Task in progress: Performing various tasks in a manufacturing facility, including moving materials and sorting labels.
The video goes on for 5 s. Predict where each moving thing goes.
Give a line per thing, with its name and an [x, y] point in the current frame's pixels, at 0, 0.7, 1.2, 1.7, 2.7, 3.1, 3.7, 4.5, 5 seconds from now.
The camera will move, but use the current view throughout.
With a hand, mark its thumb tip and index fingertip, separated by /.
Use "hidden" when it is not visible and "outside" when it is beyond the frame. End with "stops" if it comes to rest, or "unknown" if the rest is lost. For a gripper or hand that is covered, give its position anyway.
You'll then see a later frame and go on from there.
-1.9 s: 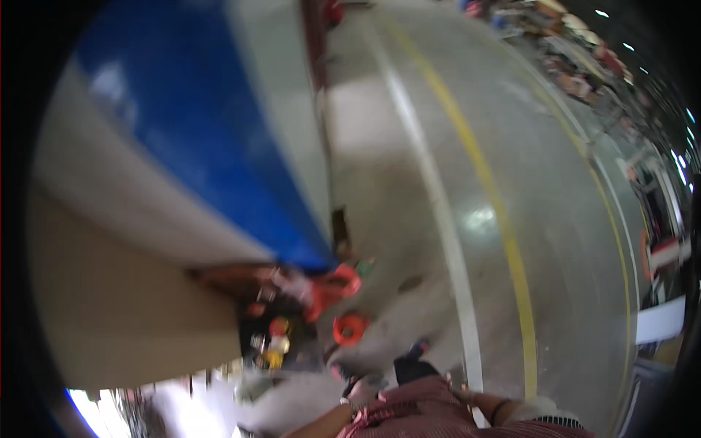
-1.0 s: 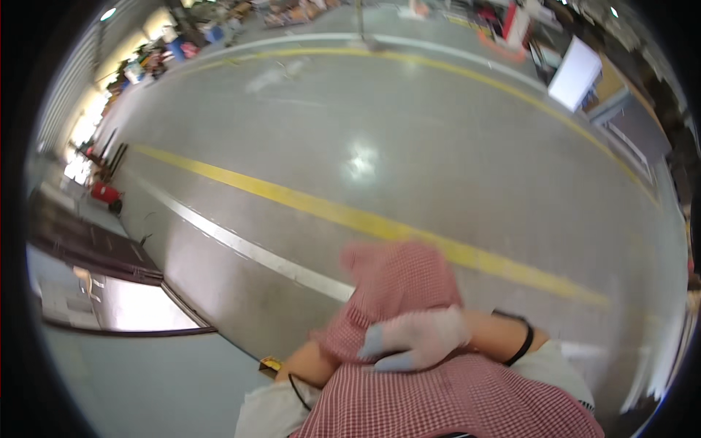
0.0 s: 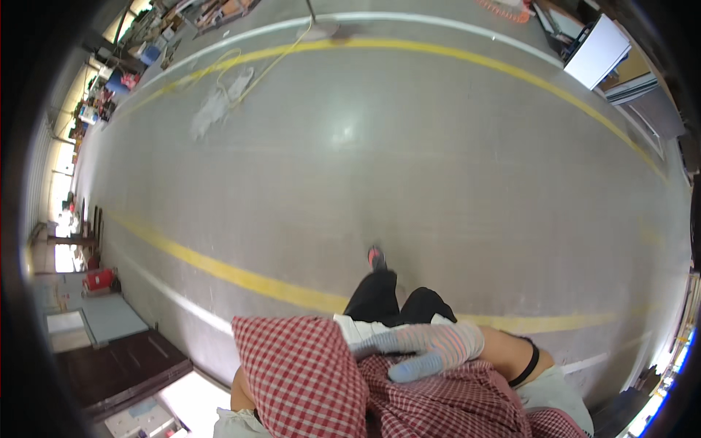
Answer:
left hand: [462, 358]/[485, 348] outside outside outside outside outside outside outside outside
right hand: [390, 378]/[351, 358] [397, 3]/[374, 12] [464, 9]/[463, 11] outside outside outside outside outside outside

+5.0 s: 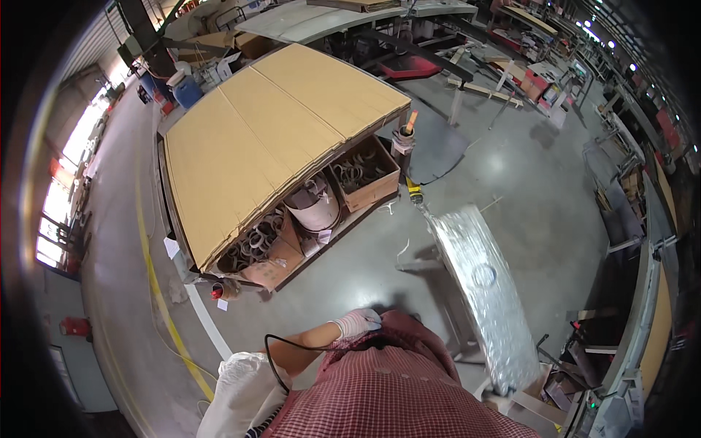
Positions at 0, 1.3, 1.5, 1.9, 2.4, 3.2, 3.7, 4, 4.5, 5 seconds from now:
long dark brown bar: hidden [165, 205] [149, 202] [154, 175] [270, 44] [315, 54] [322, 57] [329, 56] stops
left hand: [379, 328]/[380, 324] [181, 247]/[178, 250] [166, 250]/[165, 252] [180, 253]/[181, 255] [280, 100]/[276, 99] [288, 95]/[279, 90] [273, 101]/[268, 96] [273, 103]/[268, 99] [273, 102]/[271, 94] [274, 100]/[272, 91]
right hand: [514, 388]/[510, 381] [233, 196]/[233, 199] [209, 207]/[211, 211] [151, 181]/[150, 194] [278, 55]/[281, 54] [318, 60]/[327, 62] [320, 59]/[329, 55] [304, 79]/[299, 74] [290, 109]/[283, 107] [285, 112]/[280, 107]

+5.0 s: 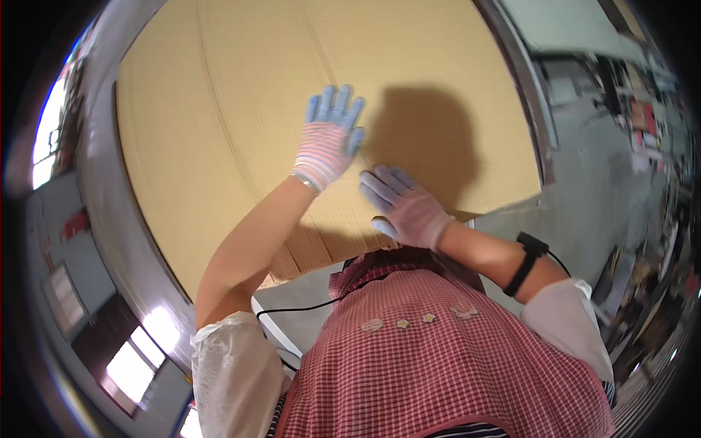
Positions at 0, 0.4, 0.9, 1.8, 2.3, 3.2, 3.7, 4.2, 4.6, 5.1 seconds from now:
long knife with yellow and red handle: hidden [544, 155] [544, 155] [558, 233] [553, 230] [542, 205] [503, 208] [509, 106] [431, 68] [431, 68]
bundle of cardboard edge strips: hidden hidden hidden hidden hidden hidden hidden [504, 96] [500, 90] [498, 137]
left hand: [356, 131]/[357, 99] [337, 84]/[328, 57] [321, 57]/[296, 34] [326, 64]/[297, 48] [493, 91]/[480, 53] [493, 91]/[482, 54] [501, 87]/[488, 49] [504, 156]/[497, 119] [507, 204]/[511, 162] [499, 195]/[510, 160]
right hand: [377, 222]/[367, 189] [361, 228]/[354, 191] [503, 222]/[502, 220] [534, 259]/[526, 246] [538, 253]/[536, 245] [526, 218]/[529, 217] [492, 232]/[490, 227] [575, 184]/[567, 170] [533, 155]/[518, 156] [529, 253]/[523, 238]

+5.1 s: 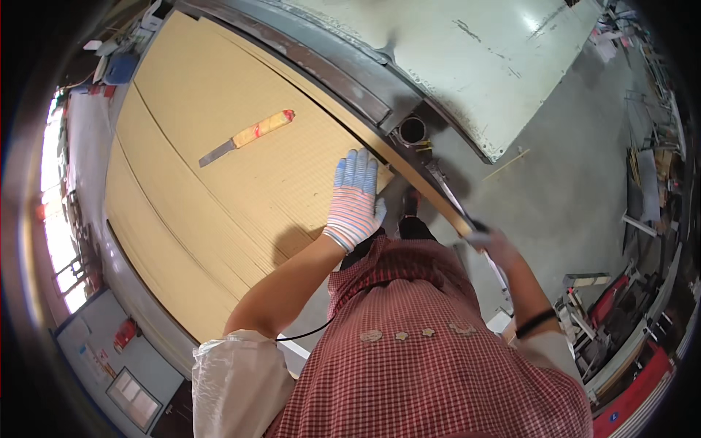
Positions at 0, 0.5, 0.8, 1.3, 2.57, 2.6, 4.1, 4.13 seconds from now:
stack of large cardboard sheets: [225, 181] [225, 181] [225, 181] [225, 181] [225, 181] [225, 181] [210, 190] [211, 187]
long dark brown bar: [318, 66] [318, 66] [318, 66] [318, 66] [318, 66] [318, 66] [318, 4] [325, 1]
long knife with yellow and red handle: [248, 136] [248, 136] [248, 136] [248, 136] [301, 90] [288, 101] [281, 190] [281, 190]
bundle of cardboard edge strips: [367, 137] [410, 178] [495, 237] [526, 170] hidden hidden hidden hidden
left hand: [380, 200]/[371, 160] [378, 248]/[361, 211] [421, 262]/[416, 238] [398, 275]/[387, 258] [283, 356]/[279, 351] [270, 357]/[266, 353] [197, 319]/[200, 317] [197, 319]/[201, 318]
right hand: [469, 238]/[464, 220] [430, 218]/[427, 191] [546, 303]/[549, 289] [523, 174]/[547, 159] [316, 112]/[326, 100] [309, 115]/[319, 104] [359, 88]/[388, 57] [365, 82]/[396, 54]

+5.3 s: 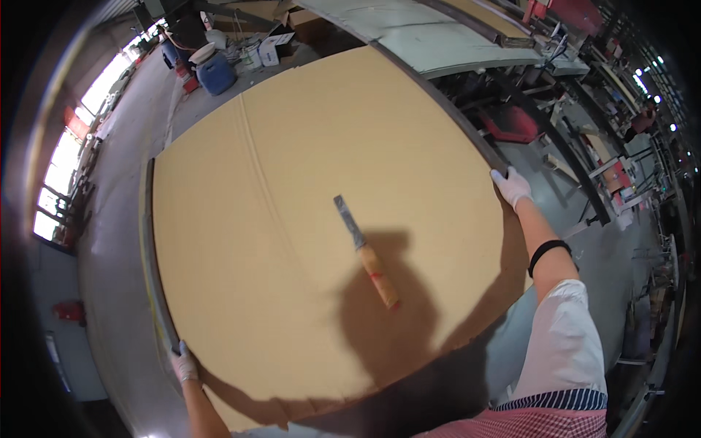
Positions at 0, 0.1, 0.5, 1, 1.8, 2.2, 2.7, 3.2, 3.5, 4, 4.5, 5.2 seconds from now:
stack of large cardboard sheets: [323, 230] [302, 236] [320, 230] [320, 230] [320, 230] hidden hidden hidden hidden hidden hidden hidden
long dark brown bar: [455, 115] [440, 116] [440, 116] [440, 116] hidden hidden hidden hidden hidden hidden hidden hidden
long dark brown bar: [154, 263] [138, 269] [143, 324] [143, 324] hidden hidden hidden hidden hidden hidden hidden hidden
long knife with yellow and red handle: [366, 254] [366, 254] [352, 292] [544, 373] hidden hidden hidden hidden hidden hidden hidden hidden
orange and black utility knife: hidden hidden hidden hidden hidden hidden hidden hidden hidden hidden [667, 204] [667, 157]
left hand: [177, 346]/[168, 348] [176, 353]/[163, 352] [245, 407]/[227, 393] outside [572, 400]/[565, 397] [619, 362]/[614, 358] [660, 309]/[657, 309] [670, 274]/[668, 274] [672, 255]/[670, 255] [672, 223]/[670, 223] [671, 198]/[670, 198] [661, 162]/[660, 162]
right hand: [485, 169]/[498, 164] [457, 178]/[469, 165] [353, 306]/[359, 293] [531, 368]/[521, 369] [599, 410]/[591, 406] [618, 365]/[612, 366] [655, 310]/[651, 302] [668, 276]/[665, 272] [669, 258]/[666, 254] [672, 225]/[668, 223] [669, 205]/[666, 206] [667, 158]/[665, 158]

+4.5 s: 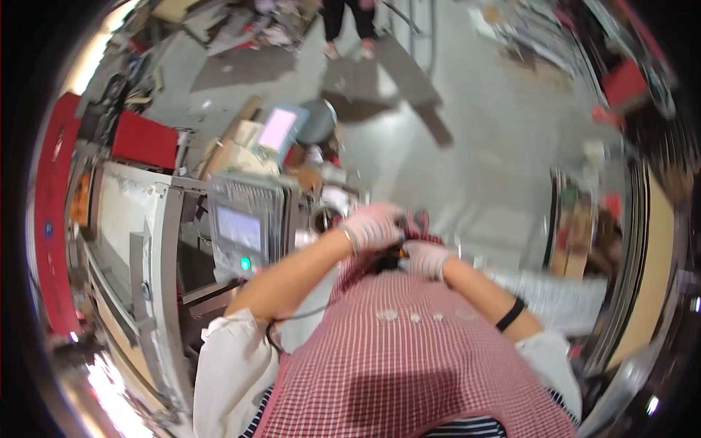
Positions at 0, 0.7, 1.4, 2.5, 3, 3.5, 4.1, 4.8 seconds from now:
orange and black utility knife: [403, 253] [357, 8] outside [240, 26] [258, 27] [211, 28] [226, 39] [192, 23]
small black device with cable: hidden hidden [290, 39] [306, 86] [270, 67] [244, 56] [257, 29] [241, 37]
left hand: [403, 241]/[404, 230] [355, 49]/[360, 47] [314, 41]/[316, 46] [312, 82]/[317, 85] [281, 54]/[281, 60] [244, 59]/[247, 59] [252, 31]/[256, 35] [245, 30]/[245, 35]
right hand: [400, 268]/[400, 262] [348, 17]/[344, 21] outside [236, 31]/[239, 38] [259, 22]/[261, 27] [214, 23]/[217, 25] [224, 33]/[230, 37] [193, 19]/[198, 24]

